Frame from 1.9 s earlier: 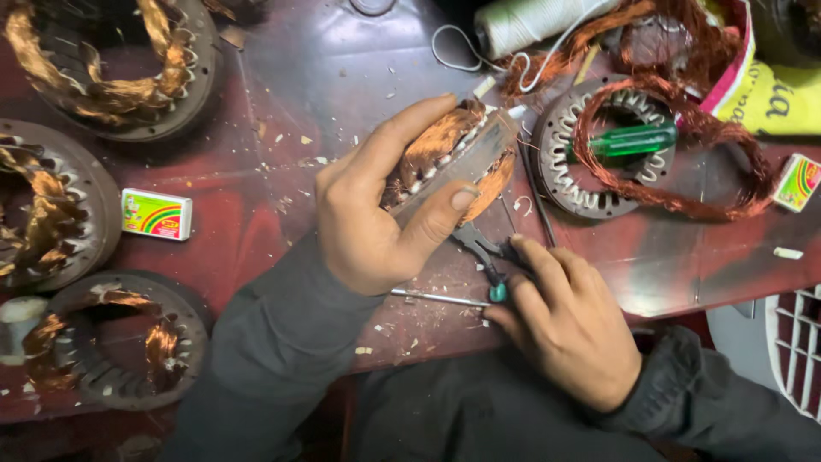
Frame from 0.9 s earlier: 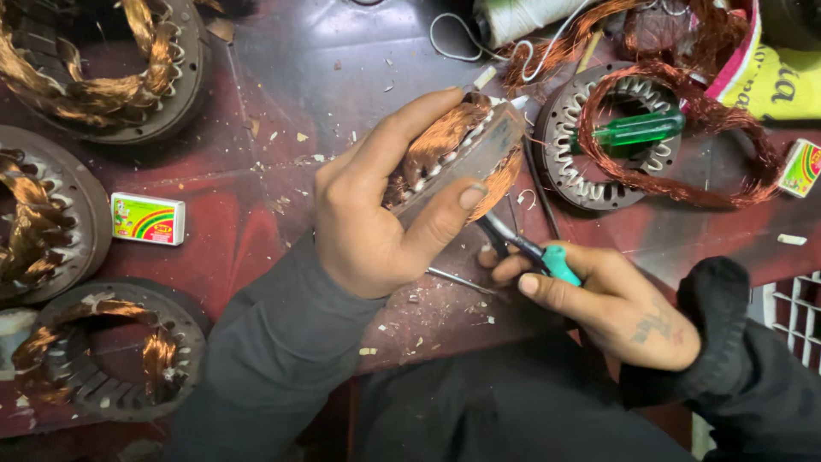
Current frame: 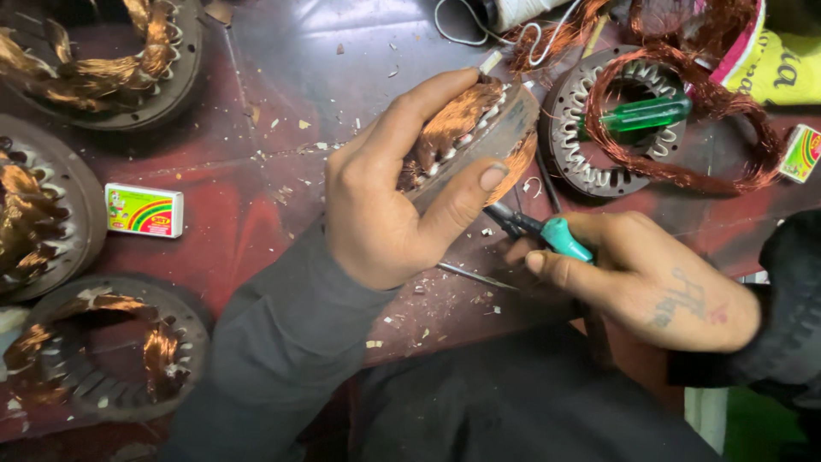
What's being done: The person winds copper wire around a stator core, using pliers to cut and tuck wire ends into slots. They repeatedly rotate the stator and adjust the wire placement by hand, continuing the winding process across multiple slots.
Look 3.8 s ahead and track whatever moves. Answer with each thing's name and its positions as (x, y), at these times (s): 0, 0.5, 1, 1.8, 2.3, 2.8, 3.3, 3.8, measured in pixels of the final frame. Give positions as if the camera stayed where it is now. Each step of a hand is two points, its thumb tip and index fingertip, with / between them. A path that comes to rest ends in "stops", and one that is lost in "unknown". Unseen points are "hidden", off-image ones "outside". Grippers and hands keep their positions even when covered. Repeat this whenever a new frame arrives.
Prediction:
teal-handled cutting pliers: (532, 227) (533, 226) (533, 222) (539, 227) (541, 224) (540, 222) (529, 236) (527, 248)
left hand: (499, 167)/(460, 83) (501, 168)/(459, 86) (502, 162)/(463, 86) (501, 170)/(464, 91) (504, 170)/(465, 91) (499, 174)/(465, 95) (500, 176)/(465, 94) (506, 184)/(466, 101)
right hand: (548, 270)/(529, 263) (536, 264)/(537, 271) (533, 255)/(545, 270) (543, 262)/(574, 261) (537, 260)/(566, 270) (528, 252)/(573, 272) (518, 269)/(512, 257) (529, 291)/(503, 269)

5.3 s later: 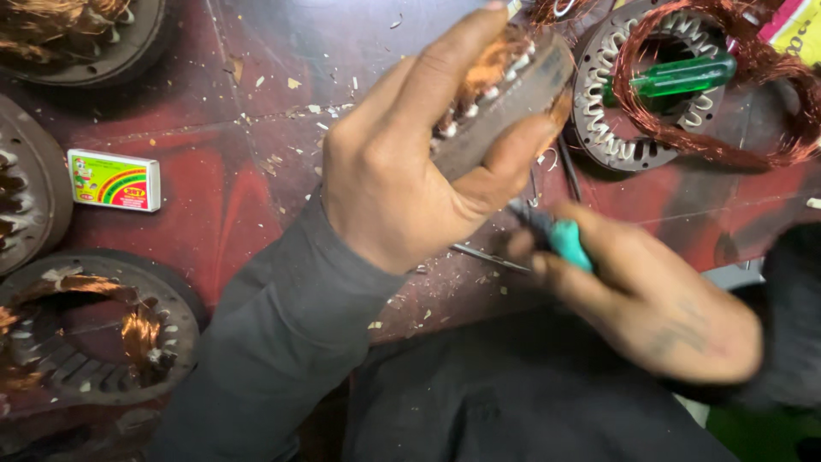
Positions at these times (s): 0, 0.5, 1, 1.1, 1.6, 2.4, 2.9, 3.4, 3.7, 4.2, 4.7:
copper-wound stator core: (500, 100) (501, 105) (502, 104) (498, 107) (502, 109) (500, 105) (496, 107) (509, 99) (512, 92) stops
teal-handled cutting pliers: (545, 230) (549, 219) (542, 215) (542, 217) (544, 212) (537, 213) (541, 233) (546, 203) (538, 181) (535, 176) (531, 176)
left hand: (524, 132)/(487, 25) (512, 124)/(483, 28) (513, 132)/(481, 37) (513, 132)/(481, 31) (513, 143)/(486, 39) (510, 136)/(476, 45) (508, 126)/(477, 36) (516, 128)/(482, 36) (525, 117)/(473, 29) (530, 119)/(477, 33) (528, 105)/(482, 29)
right hand: (542, 273)/(519, 251) (554, 263)/(526, 236) (559, 257)/(523, 241) (552, 256)/(518, 242) (550, 246)/(522, 239) (540, 249)/(532, 240) (547, 280)/(527, 259) (570, 223)/(561, 191) (560, 202)/(555, 173) (557, 205)/(558, 169) (549, 208)/(555, 169)

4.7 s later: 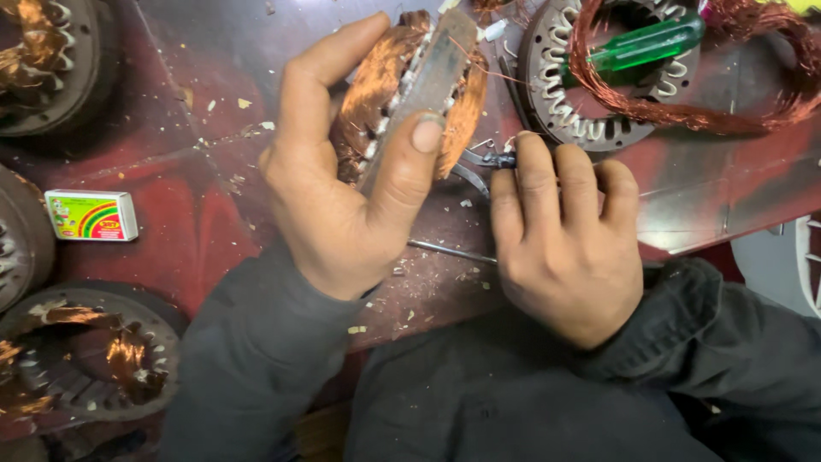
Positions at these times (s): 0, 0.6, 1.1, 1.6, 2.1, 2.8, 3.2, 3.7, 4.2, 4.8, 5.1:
teal-handled cutting pliers: (488, 171) (482, 176) (490, 162) (510, 158) (491, 166) (486, 169) (479, 176) (478, 161) (478, 139) (462, 146) (461, 153)
left hand: (425, 114)/(365, 38) (413, 113)/(363, 39) (421, 122)/(362, 44) (403, 120)/(345, 34) (421, 140)/(360, 52) (415, 127)/(359, 47) (413, 128)/(357, 48) (413, 128)/(364, 58) (403, 138)/(357, 59) (403, 138)/(354, 64) (403, 138)/(353, 64)
right hand: (511, 203)/(513, 160) (507, 191)/(517, 167) (516, 190)/(523, 174) (541, 186)/(535, 152) (517, 184)/(520, 152) (515, 177)/(521, 161) (516, 159)/(522, 152) (511, 163)/(535, 136) (514, 145)/(526, 70) (528, 126)/(539, 89) (526, 135)/(546, 101)

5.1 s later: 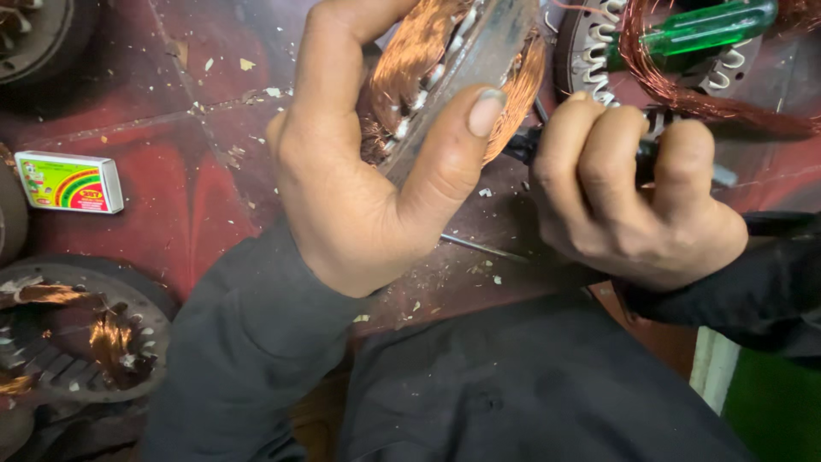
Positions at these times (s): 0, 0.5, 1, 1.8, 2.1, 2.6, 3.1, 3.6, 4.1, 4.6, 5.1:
copper-wound stator core: (457, 80) (468, 86) (468, 89) (469, 84) (460, 84) (463, 88) (421, 86) (397, 83) (387, 86) (381, 73) (381, 76)
teal-handled cutting pliers: (525, 146) (533, 139) (531, 147) (538, 205) (533, 235) (507, 232) (501, 248) stops
left hand: (456, 122)/(410, 29) (466, 133)/(404, 38) (461, 147)/(404, 42) (460, 146)/(406, 39) (495, 181)/(383, 1) (471, 100)/(454, 17) (487, 161)/(488, 80) (418, 107)/outside (403, 96)/outside (400, 90)/outside (394, 87)/outside
right hand: (576, 130)/(606, 94) (562, 158)/(575, 119) (570, 161)/(591, 140) (591, 243)/(561, 190) (584, 272)/(557, 218) (531, 283)/(529, 227) (523, 170)/(503, 126) (578, 200)/(592, 183) (465, 153)/(458, 121) (462, 147)/(482, 132) (465, 145)/(463, 122)

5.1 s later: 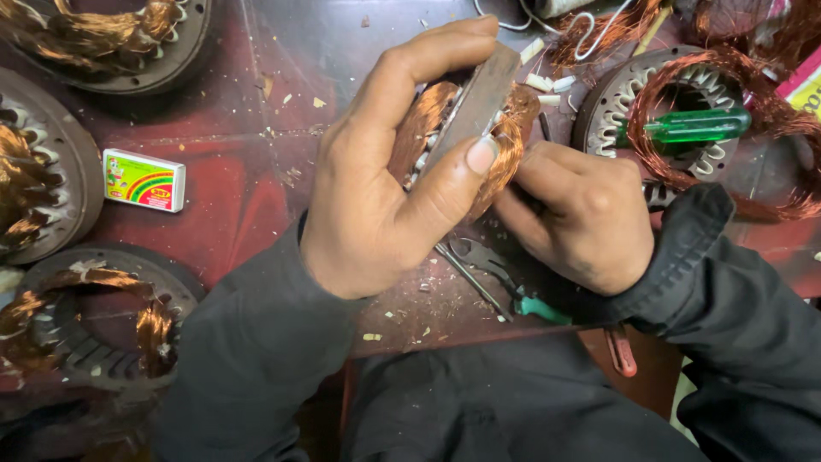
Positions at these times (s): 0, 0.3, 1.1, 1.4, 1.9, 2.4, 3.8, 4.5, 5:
copper-wound stator core: (466, 136) (463, 133) (445, 125) (452, 129) (457, 127) (460, 138) (447, 139) (444, 127) (446, 127)
left hand: (476, 146)/(464, 61) (467, 134)/(462, 58) (446, 118)/(441, 46) (455, 133)/(452, 56) (453, 138)/(455, 63) (462, 144)/(460, 66) (453, 130)/(450, 65) (439, 117)/(446, 69) (448, 118)/(454, 72)
right hand: (496, 192)/(499, 174) (496, 178)/(497, 155) (541, 194)/(502, 151) (517, 196)/(500, 170) (499, 198)/(505, 176) (495, 198)/(489, 170) (483, 162)/(506, 139) (504, 171)/(479, 154) (501, 169)/(459, 154)

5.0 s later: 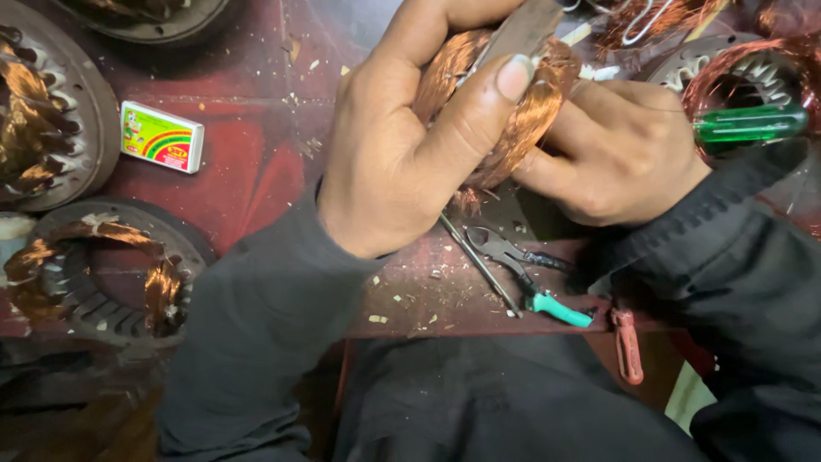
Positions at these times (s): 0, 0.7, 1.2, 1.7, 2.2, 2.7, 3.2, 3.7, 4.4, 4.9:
copper-wound stator core: (498, 90) (508, 94) (517, 95) (511, 98) (516, 103) (507, 103) (522, 103) (540, 94) (540, 119) (558, 142)
left hand: (506, 77)/(510, 33) (503, 104)/(507, 39) (527, 125)/(528, 43) (512, 106)/(522, 40) (519, 120)/(526, 45) (513, 121)/(519, 43) (534, 150)/(519, 38) (556, 150)/(531, 19) (545, 188)/(551, 59) (569, 200)/(583, 65)
right hand: (538, 148)/(497, 129) (518, 147)/(534, 141) (536, 171)/(544, 155) (559, 173)/(527, 148) (559, 174)/(531, 142) (545, 170)/(542, 153) (630, 276)/(609, 240) (567, 210)/(579, 185) (531, 208)/(525, 182) (525, 188)/(524, 155)

